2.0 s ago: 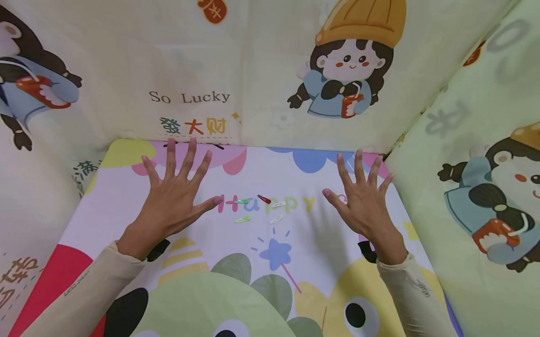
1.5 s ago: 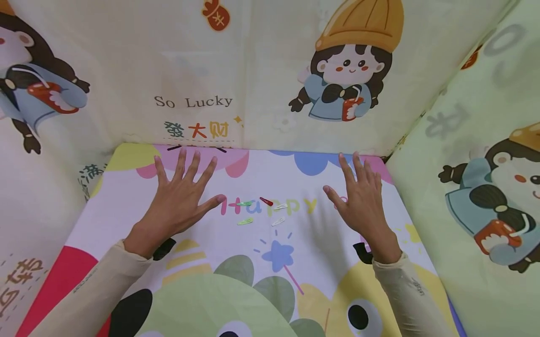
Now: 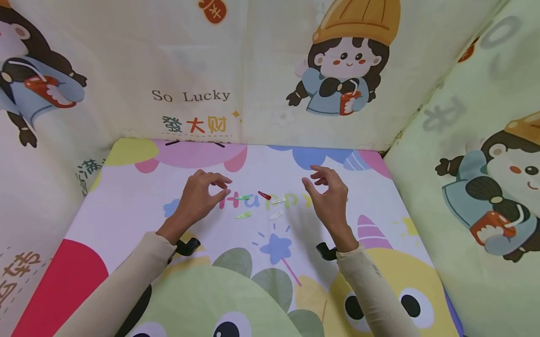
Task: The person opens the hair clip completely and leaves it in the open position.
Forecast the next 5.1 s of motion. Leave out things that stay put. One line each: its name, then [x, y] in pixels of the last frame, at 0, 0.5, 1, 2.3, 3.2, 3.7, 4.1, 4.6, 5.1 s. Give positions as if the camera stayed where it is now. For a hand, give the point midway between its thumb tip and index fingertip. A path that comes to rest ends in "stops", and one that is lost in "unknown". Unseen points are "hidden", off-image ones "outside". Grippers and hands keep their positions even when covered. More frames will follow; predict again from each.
left hand: [227, 187] [230, 190] [230, 193] [234, 197] [234, 196] [234, 197] [235, 197] [237, 195] [236, 192]
right hand: [307, 173] [295, 175] [279, 180] [253, 193] [245, 196] [244, 197] [246, 196] stops

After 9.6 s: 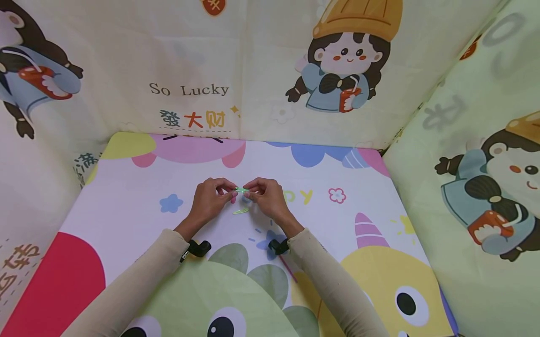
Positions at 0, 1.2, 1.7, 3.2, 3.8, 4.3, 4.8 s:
left hand: [234, 191] [233, 194] [233, 196] [233, 199] [233, 199] [230, 201] [232, 209]
right hand: [242, 192] [243, 194] [243, 197] [243, 199] [244, 198] [246, 201] [245, 207]

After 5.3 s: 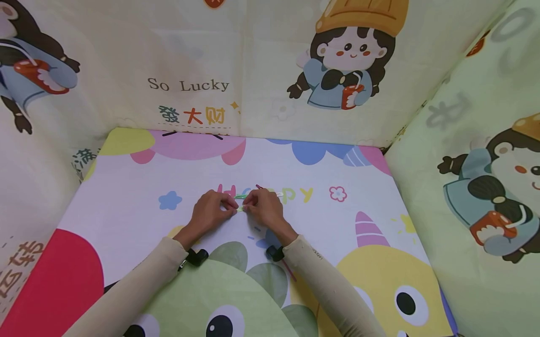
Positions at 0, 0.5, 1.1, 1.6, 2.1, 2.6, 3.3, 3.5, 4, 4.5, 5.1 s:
lime green snap hair clip: [240, 209] [240, 209] [240, 208] [241, 202] [241, 199] stops
left hand: [234, 211] [234, 211] [234, 209] [235, 202] [235, 198] [235, 196] stops
right hand: [242, 207] [242, 207] [244, 206] [245, 202] [245, 198] stops

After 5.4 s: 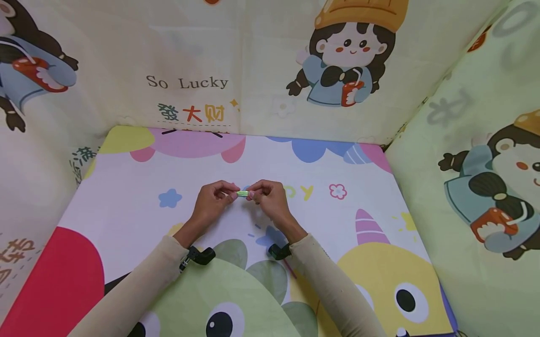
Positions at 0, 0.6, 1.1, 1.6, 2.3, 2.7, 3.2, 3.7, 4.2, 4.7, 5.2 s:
lime green snap hair clip: [242, 193] [243, 193] [241, 196] [241, 199] [240, 203] [242, 205] stops
left hand: [236, 193] [237, 194] [234, 197] [234, 200] [233, 205] [234, 206] [234, 207] [234, 207] [234, 206] [234, 200] [243, 194]
right hand: [247, 192] [247, 193] [244, 198] [243, 201] [243, 204] [243, 206] [244, 207] [244, 207] [243, 207] [250, 201] [262, 194]

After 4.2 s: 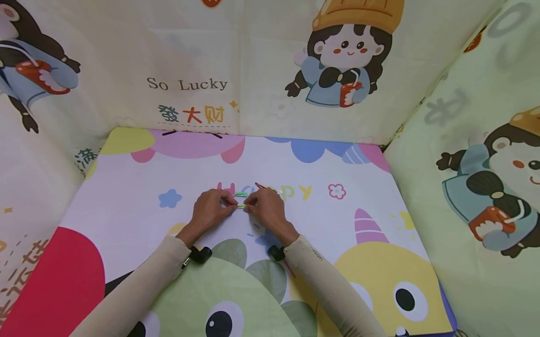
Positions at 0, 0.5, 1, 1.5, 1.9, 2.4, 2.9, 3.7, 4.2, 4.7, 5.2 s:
left hand: [233, 206] [234, 200] [243, 194] [250, 185] [254, 181] stops
right hand: [243, 207] [249, 201] [262, 194] [268, 188] [264, 188] [263, 189] [264, 188] [265, 181] stops

